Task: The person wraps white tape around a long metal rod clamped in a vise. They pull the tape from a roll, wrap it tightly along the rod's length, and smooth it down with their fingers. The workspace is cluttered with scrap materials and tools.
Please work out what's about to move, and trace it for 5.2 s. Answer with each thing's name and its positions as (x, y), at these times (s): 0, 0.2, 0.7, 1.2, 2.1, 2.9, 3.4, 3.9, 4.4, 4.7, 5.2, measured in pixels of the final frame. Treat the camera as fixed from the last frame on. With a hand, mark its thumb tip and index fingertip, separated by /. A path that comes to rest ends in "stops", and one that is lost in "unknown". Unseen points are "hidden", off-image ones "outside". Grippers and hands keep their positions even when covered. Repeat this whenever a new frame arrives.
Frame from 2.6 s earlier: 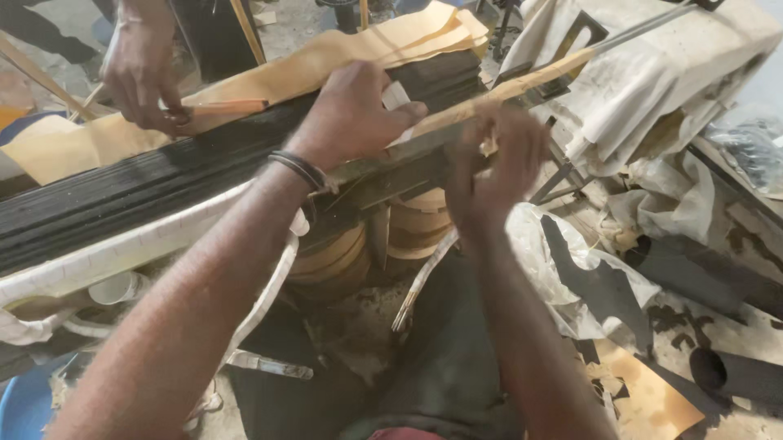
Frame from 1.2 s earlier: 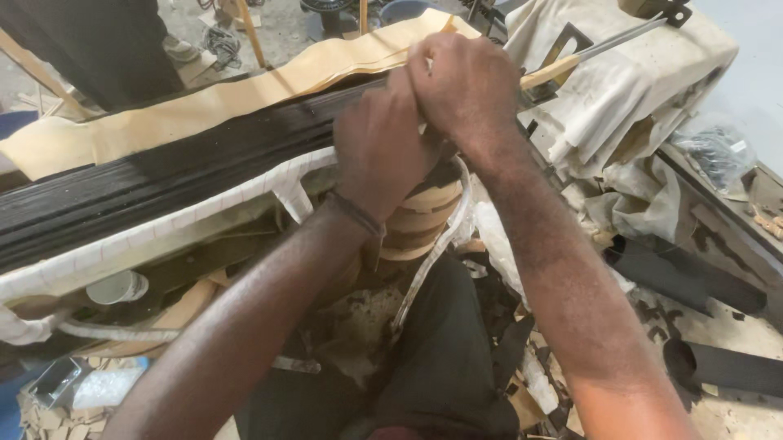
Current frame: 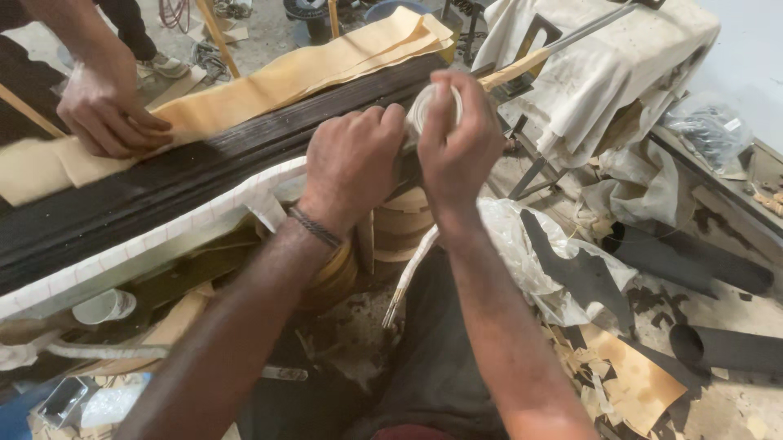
roll of white tape: (434, 112) (419, 77) (404, 85) (392, 92) hidden (466, 70) hidden hidden hidden hidden (459, 133)
left hand: (391, 138)/(389, 131) (382, 140)/(381, 134) (400, 121)/(371, 102) (398, 97)/(387, 120) (441, 106)/(435, 98) (418, 148)/(416, 143) (411, 129)/(403, 112) (444, 111)/(411, 60) unknown
right hand: (442, 85)/(440, 78) (409, 58)/(414, 63) (384, 48)/(398, 64) (409, 149)/(422, 127) (404, 103)/(415, 112) (454, 53)/(460, 52) (396, 68)/(424, 62) (416, 73)/(430, 54) unknown

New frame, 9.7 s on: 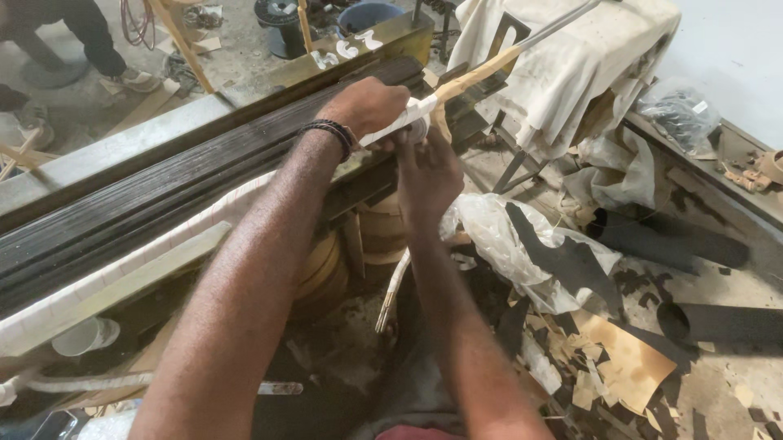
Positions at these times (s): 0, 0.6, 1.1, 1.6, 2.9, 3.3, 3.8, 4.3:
roll of white tape: (417, 127) (459, 85) (449, 15) hidden (436, 84) (427, 77) (430, 85) (449, 98)
left hand: (398, 96)/(395, 126) (418, 120)/(408, 113) (413, 104)/(411, 106) (445, 83)/(414, 71) (439, 92)/(422, 110) (439, 97)/(414, 100) (420, 107)/(409, 107) (437, 111)/(421, 112)
right hand: (405, 133)/(417, 127) (466, 62)/(460, 57) (441, 31)/(461, 27) (423, 21)/(433, 26) (515, 105)/(507, 89) (445, 123)/(458, 97) (437, 123)/(450, 84) (462, 128)/(475, 82)

